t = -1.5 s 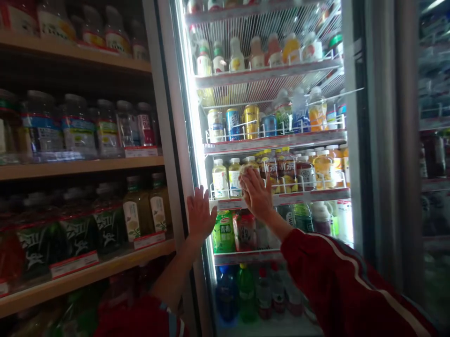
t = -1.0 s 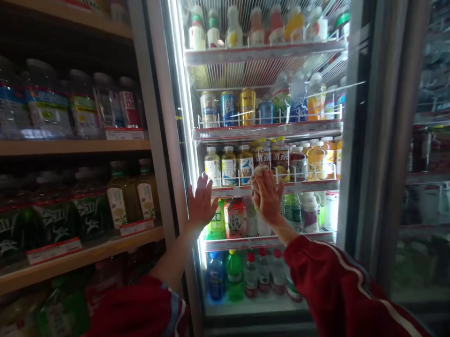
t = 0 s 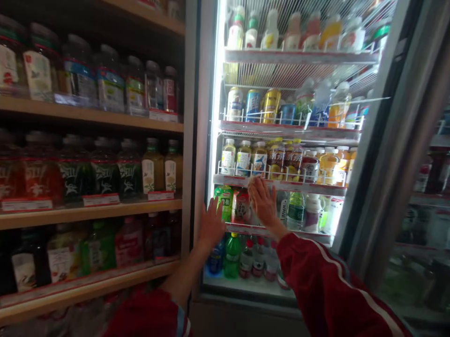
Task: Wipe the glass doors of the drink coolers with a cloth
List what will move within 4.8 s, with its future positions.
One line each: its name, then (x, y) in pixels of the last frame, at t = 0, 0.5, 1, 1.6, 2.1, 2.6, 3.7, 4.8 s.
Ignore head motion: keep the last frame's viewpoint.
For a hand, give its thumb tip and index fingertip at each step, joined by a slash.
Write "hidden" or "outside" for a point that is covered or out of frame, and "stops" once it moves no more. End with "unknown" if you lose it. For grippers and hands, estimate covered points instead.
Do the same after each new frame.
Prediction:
small beige cloth: (255, 186) (226, 188) (226, 205) (246, 212) (250, 220) (262, 225) (275, 224) (287, 228)
left hand: (220, 219)/(223, 202) (213, 244)/(214, 225) (211, 249)/(216, 244) (236, 247)/(238, 225) (229, 246)/(231, 226) (240, 237)/(244, 220) (246, 236)/(254, 219) (262, 244)/(269, 228)
right hand: (252, 198)/(248, 186) (230, 203)/(220, 193) (232, 219)/(220, 209) (253, 227)/(243, 215) (253, 234)/(246, 221) (264, 237)/(257, 223) (273, 237)/(270, 222) (286, 240)/(282, 225)

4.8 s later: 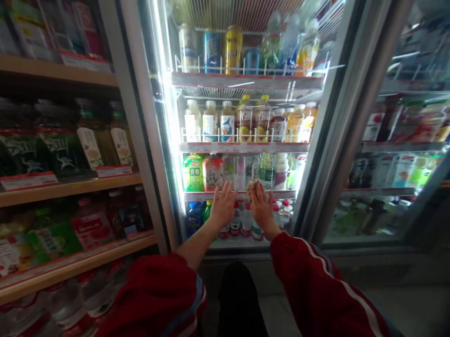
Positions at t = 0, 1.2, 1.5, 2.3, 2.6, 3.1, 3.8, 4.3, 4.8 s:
small beige cloth: (254, 189) (279, 192) (282, 199) (306, 189) (307, 195) (282, 196) (250, 193) (233, 197) (214, 195)
left hand: (230, 206)/(237, 191) (249, 216)/(257, 202) (254, 219)/(264, 204) (266, 216)/(276, 203) (262, 218)/(272, 203) (250, 213)/(258, 200) (227, 213)/(233, 199) (211, 217)/(218, 201) (193, 220)/(199, 203)
right hand: (253, 200)/(250, 186) (274, 202)/(275, 190) (280, 208)/(279, 196) (301, 200)/(305, 188) (301, 205)/(305, 192) (278, 206)/(281, 192) (252, 205)/(247, 192) (236, 208)/(228, 196) (220, 209)/(210, 196)

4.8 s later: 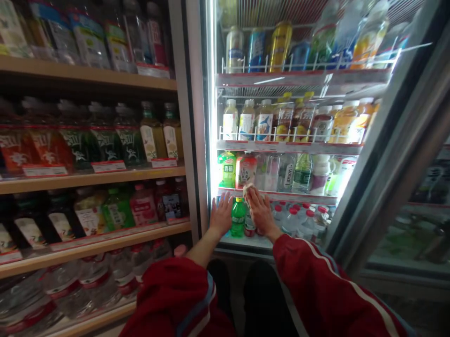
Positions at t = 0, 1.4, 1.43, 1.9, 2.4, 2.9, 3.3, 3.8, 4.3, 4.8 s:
small beige cloth: (248, 192) (212, 204) (212, 204) (224, 203) (232, 199) (238, 203) (248, 204) (256, 198) (256, 201) (267, 201)
left hand: (226, 213)/(232, 198) (201, 216)/(204, 201) (201, 216)/(204, 201) (208, 218)/(214, 201) (219, 215)/(224, 199) (223, 217)/(228, 202) (230, 217)/(237, 203) (237, 217)/(244, 202) (241, 216)/(247, 202) (252, 212)/(259, 199)
right hand: (253, 206)/(244, 192) (219, 215)/(209, 206) (219, 215)/(210, 206) (231, 212)/(220, 204) (238, 210)/(228, 202) (248, 217)/(235, 206) (255, 216)/(244, 204) (261, 211)/(252, 199) (262, 214)/(254, 203) (272, 213)/(265, 201)

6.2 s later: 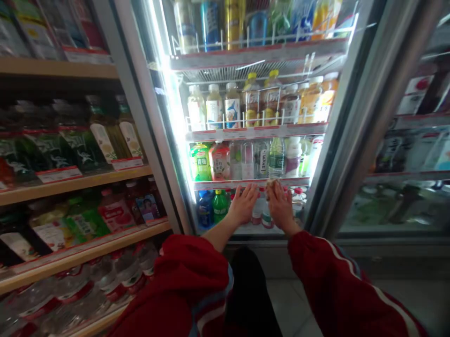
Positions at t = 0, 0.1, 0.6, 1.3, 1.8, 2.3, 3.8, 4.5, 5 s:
small beige cloth: (271, 188) (271, 188) (284, 190) (323, 179) (303, 181) (272, 183) (209, 188) (188, 191) (185, 179)
left hand: (250, 205)/(258, 192) (253, 204)/(262, 192) (267, 206)/(277, 192) (274, 205)/(283, 193) (264, 201)/(273, 190) (245, 200)/(254, 188) (193, 209)/(199, 194) (180, 213)/(186, 197) (181, 210)/(184, 193)
right hand: (271, 198)/(269, 184) (272, 200)/(269, 187) (286, 200)/(283, 187) (310, 190)/(319, 177) (295, 193)/(298, 178) (270, 194)/(268, 181) (215, 201)/(203, 189) (196, 203)/(184, 193) (194, 192)/(180, 181)

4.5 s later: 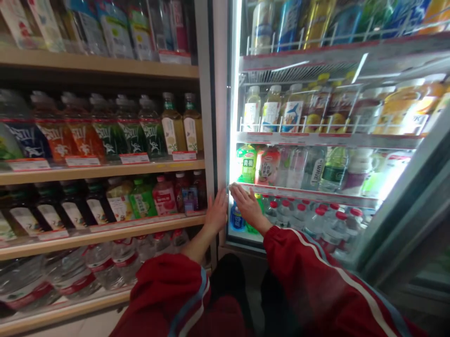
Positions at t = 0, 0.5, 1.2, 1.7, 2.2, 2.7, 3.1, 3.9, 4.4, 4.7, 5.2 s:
small beige cloth: (233, 189) (233, 177) (240, 170) (253, 166) (269, 166) (278, 169) (283, 174) (292, 182) (298, 181) (307, 180) (322, 182)
left hand: (222, 209)/(228, 194) (223, 206)/(228, 190) (226, 199)/(230, 181) (234, 195)/(239, 176) (240, 194)/(245, 176) (249, 195)/(254, 178) (254, 197)/(261, 180) (267, 200)/(274, 183) (273, 202)/(280, 187) (282, 201)/(289, 187) (291, 202)/(299, 187)
right hand: (239, 202)/(230, 190) (239, 191)/(229, 178) (245, 182)/(234, 169) (254, 180)/(246, 167) (266, 180)/(262, 165) (276, 185)/(273, 170) (281, 189)/(278, 173) (291, 194)/(288, 179) (298, 194)/(295, 178) (304, 193)/(302, 178) (318, 195)/(319, 180)

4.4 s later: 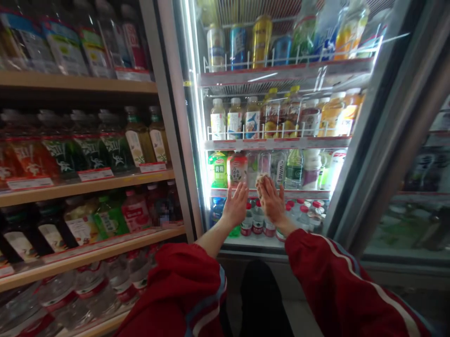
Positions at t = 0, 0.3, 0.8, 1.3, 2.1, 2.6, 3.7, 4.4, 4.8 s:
small beige cloth: (262, 183) (269, 181) (282, 182) (291, 182) (307, 184) (334, 184) (264, 170) (220, 194) (207, 162)
left hand: (243, 204)/(248, 189) (250, 203)/(255, 189) (257, 203)/(263, 189) (264, 204)/(271, 188) (279, 203)/(287, 190) (280, 205)/(287, 191) (231, 203)/(233, 186) (220, 197)/(221, 195) (194, 176)/(192, 164)
right hand: (263, 194)/(259, 180) (268, 193)/(265, 180) (280, 194)/(279, 180) (287, 191)/(288, 179) (301, 195)/(301, 182) (323, 192)/(331, 180) (264, 183)/(258, 170) (222, 210)/(217, 190) (208, 173)/(203, 160)

